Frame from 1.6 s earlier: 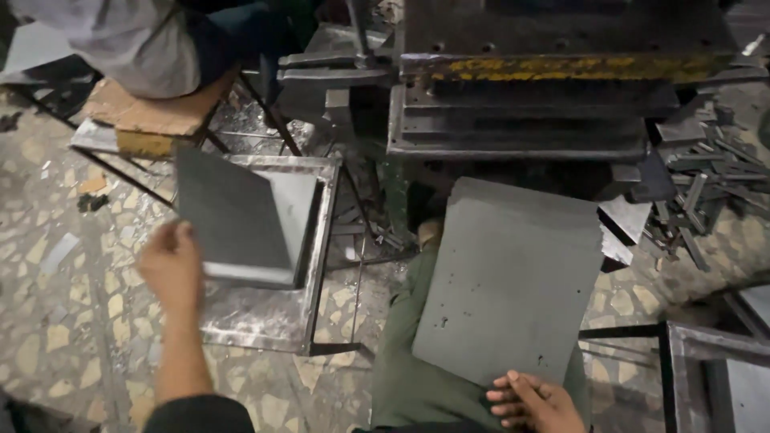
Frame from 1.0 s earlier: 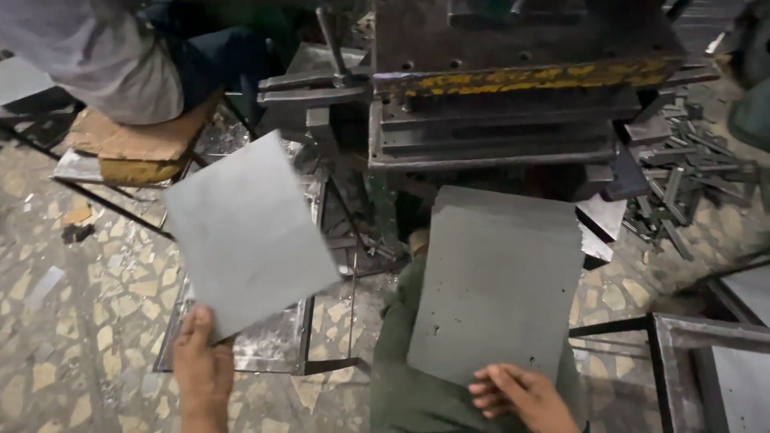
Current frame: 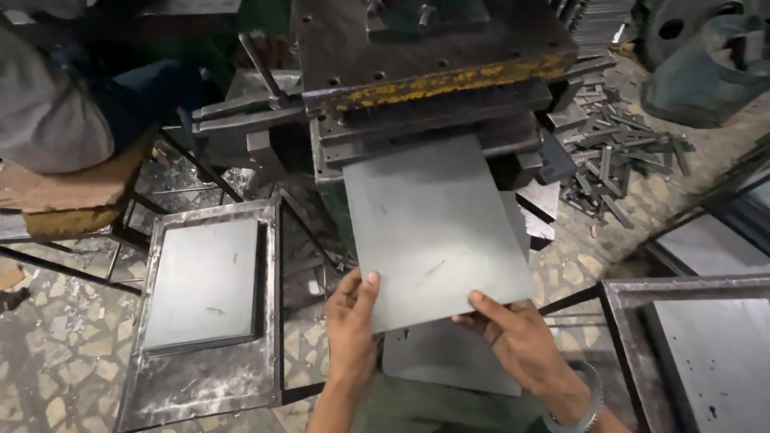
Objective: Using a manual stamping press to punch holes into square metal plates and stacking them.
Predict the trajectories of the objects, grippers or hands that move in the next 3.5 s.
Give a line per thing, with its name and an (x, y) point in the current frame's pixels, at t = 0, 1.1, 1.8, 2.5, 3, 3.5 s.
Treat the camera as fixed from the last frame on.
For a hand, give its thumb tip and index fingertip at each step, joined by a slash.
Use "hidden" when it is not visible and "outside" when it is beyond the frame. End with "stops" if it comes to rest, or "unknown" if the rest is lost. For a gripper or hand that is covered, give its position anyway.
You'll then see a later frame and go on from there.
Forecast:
grey square metal plate: (436, 231) (416, 152) (426, 151) (431, 152) (442, 201) (451, 306)
left hand: (374, 281)/(376, 269) (352, 181)/(361, 181) (366, 180)/(383, 193) (368, 173)/(384, 185) (396, 270)/(396, 269) (349, 321)/(344, 314)
right hand: (480, 297)/(483, 320) (443, 165)/(445, 171) (454, 162)/(453, 181) (456, 157)/(452, 173) (480, 256)/(469, 277) (491, 387)/(477, 411)

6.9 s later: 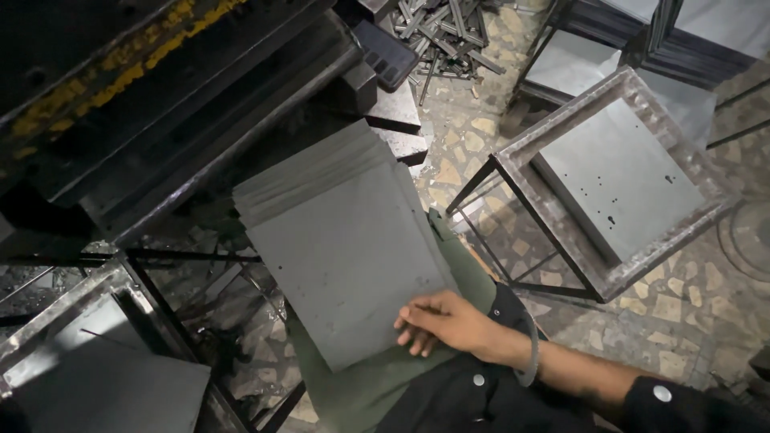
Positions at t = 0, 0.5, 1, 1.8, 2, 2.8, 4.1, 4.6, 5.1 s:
grey square metal plate: hidden hidden (176, 311) (215, 130) (214, 129) (219, 129) (351, 250) (351, 263) (351, 263)
grey square metal plate: hidden hidden hidden (107, 411) (107, 411) (107, 411) (107, 411) (154, 347) (191, 298)
right hand: (406, 311)/(398, 328) (315, 256)/(301, 206) (329, 276)/(313, 234) (262, 138)/(260, 142) (244, 124)/(248, 128) (250, 123)/(253, 129) (413, 314)/(411, 319) (407, 318)/(402, 335) (366, 355)/(341, 335)

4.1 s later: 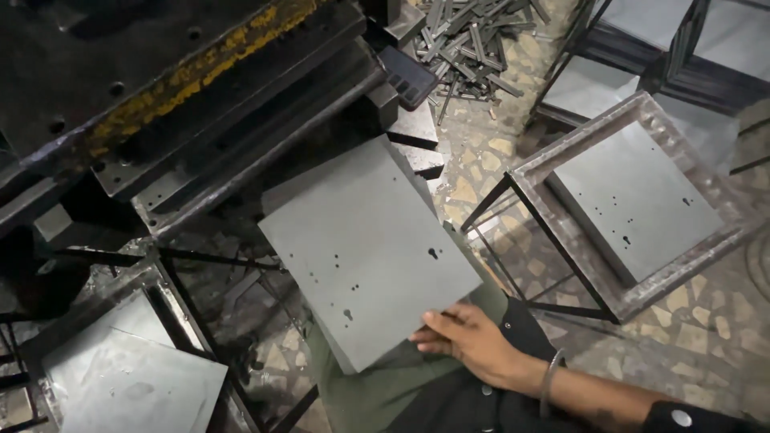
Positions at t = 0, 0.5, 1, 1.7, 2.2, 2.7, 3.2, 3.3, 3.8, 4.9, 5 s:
grey square metal plate: (142, 387) (181, 341) (220, 293) (215, 152) (215, 146) (188, 160) (171, 168) (171, 166) (186, 170) (297, 343) (297, 343)
grey square metal plate: hidden hidden (118, 378) (118, 378) (118, 378) (118, 378) (118, 378) (118, 378) (118, 378) (140, 386) (153, 382)
right hand: (430, 318)/(427, 324) (424, 321)/(419, 339) (385, 353)/(361, 334) (276, 133)/(286, 129) (271, 123)/(289, 118) (280, 122)/(288, 120) (284, 120)/(296, 118) (282, 117)/(295, 115) (288, 112)/(297, 112) (436, 346)/(441, 368) (425, 343)/(429, 365)

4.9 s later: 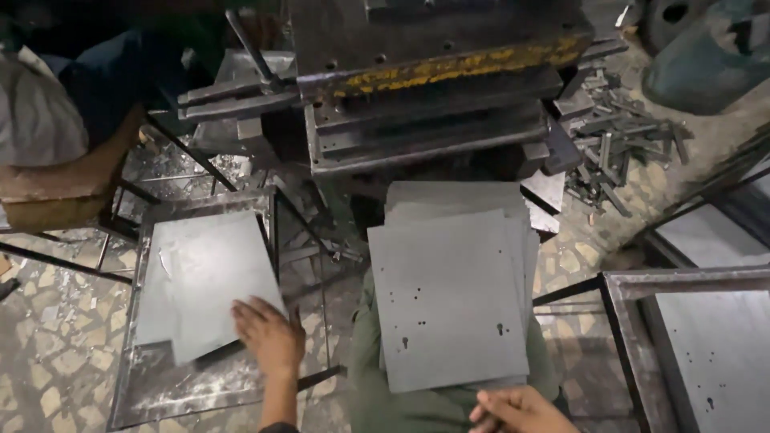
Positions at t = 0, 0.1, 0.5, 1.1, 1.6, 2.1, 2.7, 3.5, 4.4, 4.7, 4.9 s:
grey square metal plate: (219, 286) (230, 289) (173, 291) (412, 206) (417, 141) (425, 136) (439, 139) (445, 145) (461, 291) (465, 291) (468, 296)
left hand: (288, 311)/(247, 299) (285, 320)/(259, 300) (103, 367)/(125, 363) (357, 279)/(363, 276) (353, 168)/(360, 170) (355, 163)/(363, 164) (375, 164)/(384, 174) (381, 173)/(384, 173) (406, 240)/(391, 243) (358, 234)/(355, 236) (238, 242)/(215, 247)
right hand: (484, 397)/(477, 420) (480, 387)/(470, 410) (480, 374)/(468, 392) (449, 288)/(431, 285) (442, 144)/(441, 148) (446, 138)/(449, 142) (463, 141)/(466, 145) (472, 148)/(466, 156) (516, 303)/(541, 275) (520, 310)/(553, 278) (550, 308)/(570, 277)

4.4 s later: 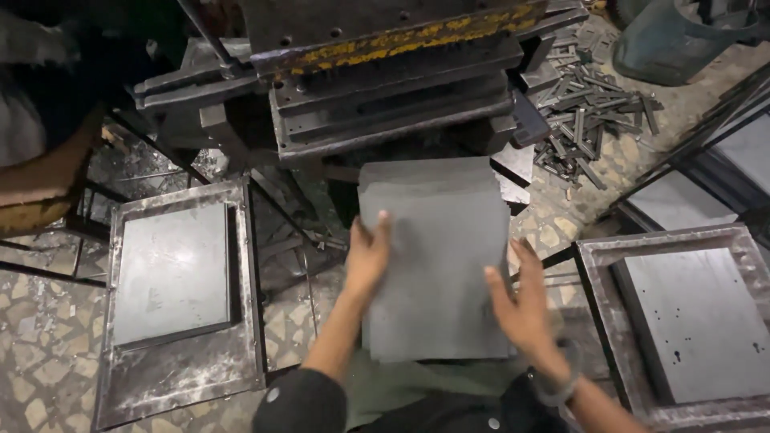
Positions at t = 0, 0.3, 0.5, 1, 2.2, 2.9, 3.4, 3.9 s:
grey square metal plate: (173, 274) (173, 274) (173, 274) (154, 271) (199, 268) (393, 120) (399, 114) (404, 112)
left hand: (380, 220)/(367, 225) (332, 217)/(330, 220) (211, 234)/(187, 240) (243, 287)/(210, 289) (128, 360)/(135, 350) (335, 155)/(336, 155) (332, 143)/(342, 145) (341, 143)/(357, 153)
right hand: (490, 275)/(514, 246) (496, 282)/(526, 249) (524, 278)/(542, 246) (499, 276)/(515, 243) (475, 310)/(463, 299) (420, 140)/(419, 142) (423, 123)/(426, 129) (430, 123)/(429, 136)

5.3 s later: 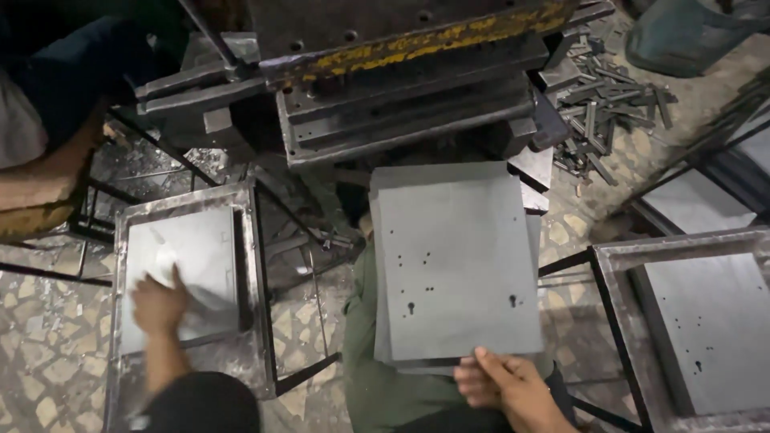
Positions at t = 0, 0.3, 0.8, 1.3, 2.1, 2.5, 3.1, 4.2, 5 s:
grey square metal plate: (457, 267) (453, 288) (453, 288) (453, 288) (453, 288) (453, 288) (453, 288) hidden hidden
grey square metal plate: (180, 279) (210, 290) (215, 313) (399, 162) (409, 119) (418, 120) (413, 120) (449, 285) (449, 285)
grey square metal plate: hidden hidden hidden (175, 282) (175, 282) (175, 282) (212, 282) (217, 293) (403, 120)
left hand: (185, 268)/(157, 277) (267, 324)/(237, 300) (146, 385)/(162, 378) (336, 189)/(348, 183) (340, 151)/(352, 151) (254, 200)/(262, 203) (267, 324)/(231, 308) (181, 382)/(183, 352) (333, 157)/(345, 155)
right hand: (484, 351)/(468, 369) (486, 338)/(470, 359) (456, 334)/(442, 347) (434, 205)/(429, 213) (422, 119)/(428, 129) (431, 120)/(436, 131) (431, 123)/(426, 130) (485, 347)/(469, 363) (418, 129)/(422, 134)

